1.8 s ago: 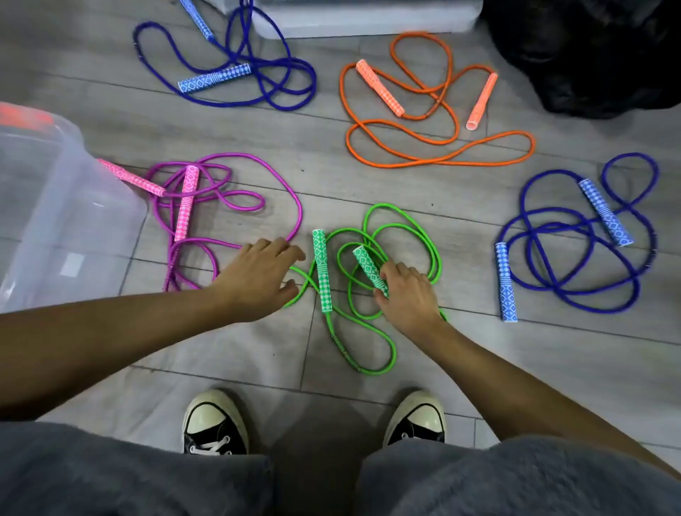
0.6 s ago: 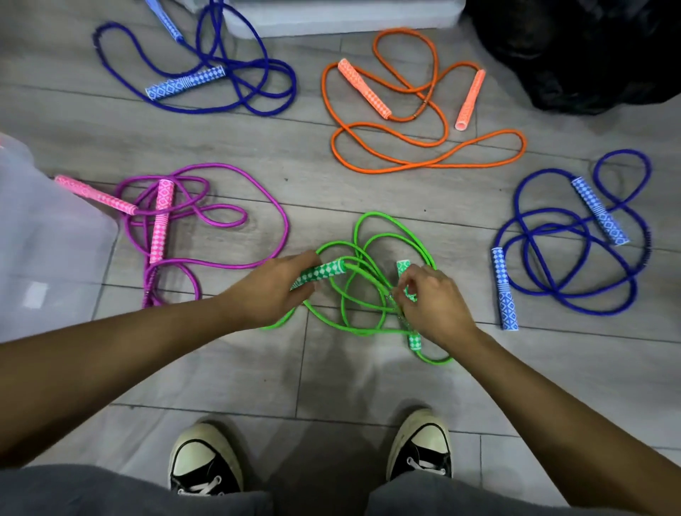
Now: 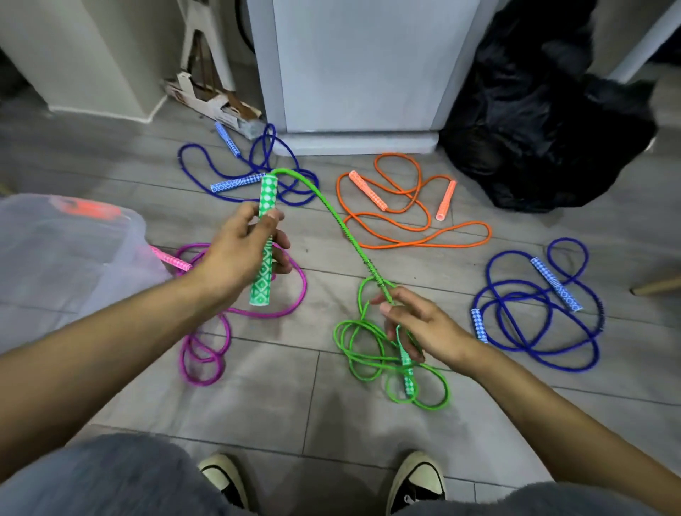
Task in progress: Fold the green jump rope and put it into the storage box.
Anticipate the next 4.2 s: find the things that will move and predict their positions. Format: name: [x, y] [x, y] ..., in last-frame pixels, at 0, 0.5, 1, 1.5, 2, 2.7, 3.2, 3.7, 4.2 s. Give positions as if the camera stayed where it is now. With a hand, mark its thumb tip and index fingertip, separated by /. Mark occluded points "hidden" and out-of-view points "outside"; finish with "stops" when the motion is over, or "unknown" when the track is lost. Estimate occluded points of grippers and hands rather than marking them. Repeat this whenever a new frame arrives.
green jump rope: [375, 325] [360, 325] [347, 270] outside outside outside [359, 120] [332, 220] [331, 220]
left hand: [275, 211]/[279, 217] [335, 149]/[338, 163] outside outside [353, 134]/[374, 155] outside/[241, 1] outside [297, 82]/[354, 115] [359, 94]/[372, 161]
right hand: [384, 303]/[374, 305] [362, 199]/[361, 192] [335, 69]/[319, 110] [470, 22]/[439, 57] outside [471, 90]/[449, 130] [322, 157]/[304, 183] [446, 104]/[425, 129] [366, 127]/[368, 177]

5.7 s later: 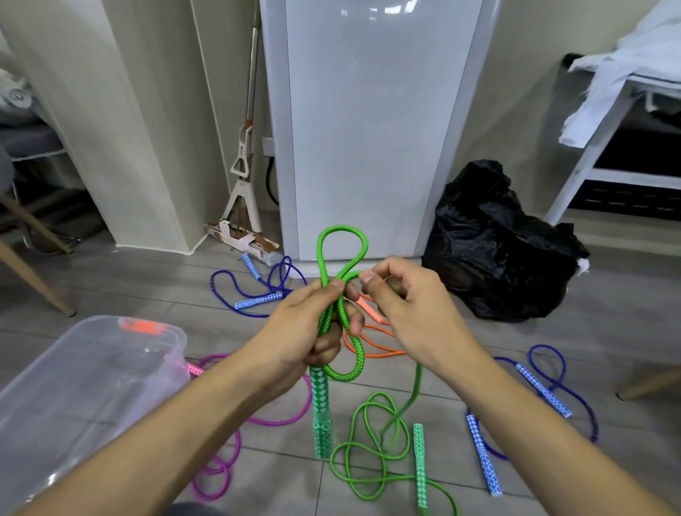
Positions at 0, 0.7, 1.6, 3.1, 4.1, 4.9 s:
green jump rope: [338, 319] [297, 296] [330, 297] [334, 318] [331, 319] [262, 288]
left hand: [341, 281]/[355, 298] [304, 269]/[309, 289] [340, 286]/[341, 309] [352, 291]/[360, 309] [345, 276]/[347, 314] [271, 254]/[274, 265]
right hand: [365, 273]/[367, 292] [469, 267]/[462, 291] [339, 302]/[347, 313] [362, 287]/[366, 305] [349, 300]/[354, 321] [410, 362]/[428, 395]

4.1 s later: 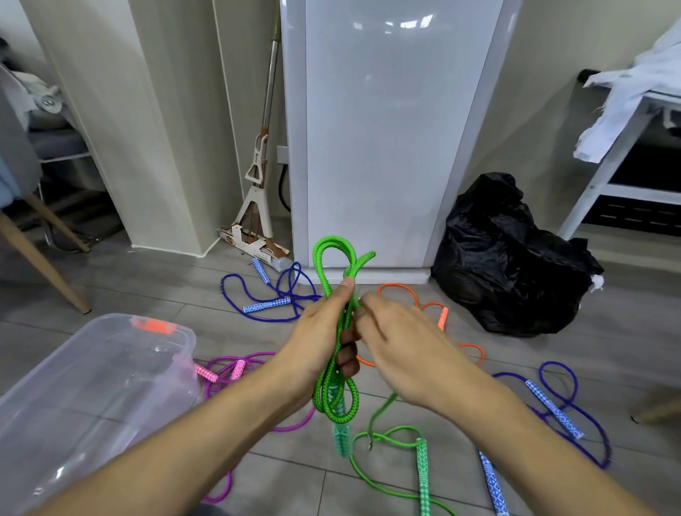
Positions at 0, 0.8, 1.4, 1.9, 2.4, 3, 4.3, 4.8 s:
green jump rope: [340, 325] [274, 292] [328, 312] [345, 313] [269, 296] [342, 313] [339, 314] [324, 310]
left hand: [355, 283]/[356, 321] [284, 259]/[286, 270] [341, 288]/[350, 307] [366, 296]/[362, 335] [278, 263]/[271, 284] [359, 288]/[359, 316] [355, 289]/[364, 306] [334, 276]/[338, 305]
right hand: [359, 307]/[363, 328] [418, 371]/[435, 405] [377, 298]/[381, 326] [377, 296]/[386, 328] [457, 327]/[463, 354] [360, 300]/[368, 328] [370, 294]/[377, 322] [377, 303]/[400, 335]

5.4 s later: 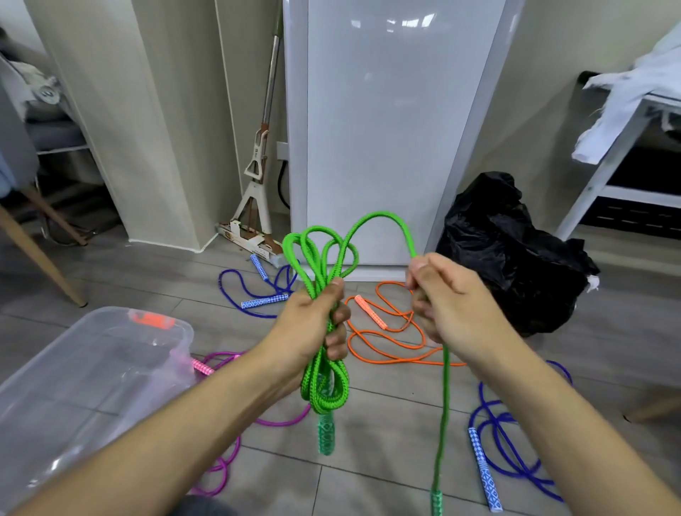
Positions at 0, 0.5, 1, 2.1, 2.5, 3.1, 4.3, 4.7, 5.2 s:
green jump rope: [325, 309] [338, 310] [265, 285] [343, 321] [314, 305] [312, 312] [329, 302] [293, 300] [305, 310]
left hand: [343, 279]/[337, 301] [361, 284]/[353, 317] [265, 248]/[272, 271] [368, 300]/[368, 323] [325, 272]/[319, 296] [332, 276]/[324, 299] [351, 277]/[362, 300] [308, 259]/[311, 294] [332, 299]/[313, 310]
right hand: [416, 263]/[413, 289] [348, 311]/[355, 333] [421, 361]/[443, 392] [381, 295]/[391, 324] [407, 325]/[420, 348] [441, 280]/[438, 300] [385, 352]/[371, 362] [442, 319]/[441, 349] [463, 282]/[451, 302]

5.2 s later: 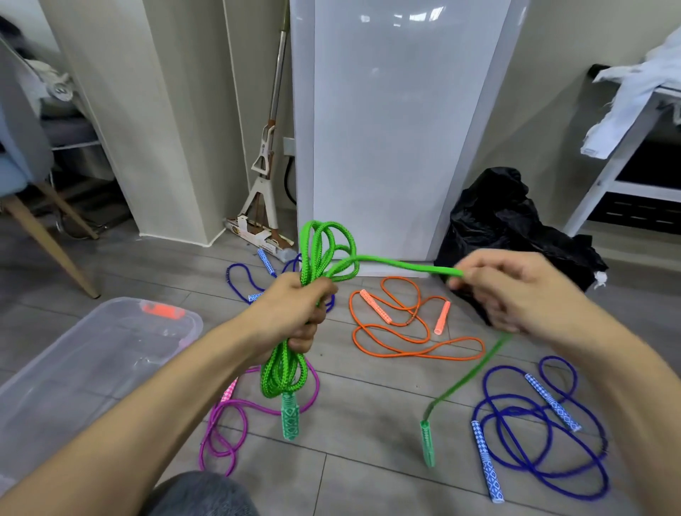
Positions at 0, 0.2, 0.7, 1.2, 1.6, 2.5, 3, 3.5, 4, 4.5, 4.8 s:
green jump rope: [309, 298] [311, 310] [360, 345] [407, 324] [336, 293] [370, 353] [371, 336] [362, 336] [418, 338] [343, 280] [375, 354]
left hand: [335, 288]/[317, 297] [317, 290]/[324, 312] [366, 347]/[359, 354] [418, 335]/[417, 349] [340, 297]/[327, 305] [392, 372]/[376, 370] [384, 344]/[377, 339] [362, 346]/[346, 336] [416, 357]/[406, 337] [339, 286]/[320, 281] [376, 358]/[370, 345]
right hand: [463, 271]/[450, 290] [487, 270]/[490, 294] [439, 280]/[433, 283] [392, 318]/[403, 318] [378, 353]/[377, 356] [381, 339]/[394, 338] [398, 318]/[410, 327] [401, 341]/[396, 338] [419, 301]/[413, 307] [374, 343]/[374, 352] [394, 283]/[395, 282]

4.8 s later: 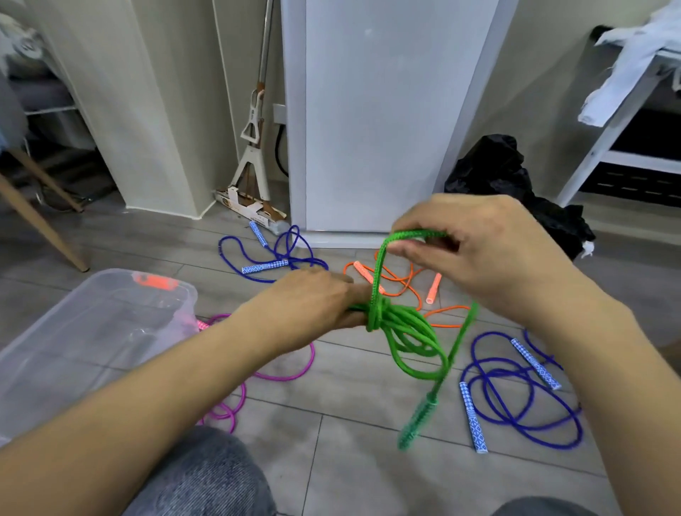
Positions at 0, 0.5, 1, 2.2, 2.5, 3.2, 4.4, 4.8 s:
green jump rope: [375, 312] [381, 252] [365, 310] [380, 336] [367, 310] [355, 321] [314, 260] [309, 265]
left hand: [374, 317]/[368, 307] [376, 260]/[345, 259] [359, 304]/[349, 296] [375, 341]/[378, 334] [360, 311]/[359, 330] [353, 329]/[352, 329] [313, 257]/[326, 255] [301, 251]/[323, 257]
right hand: [395, 239]/[395, 240] [396, 288]/[386, 299] [391, 248]/[387, 252] [400, 276]/[408, 278] [443, 254]/[447, 258] [397, 254]/[400, 252] [421, 304]/[385, 300] [375, 321]/[374, 316]

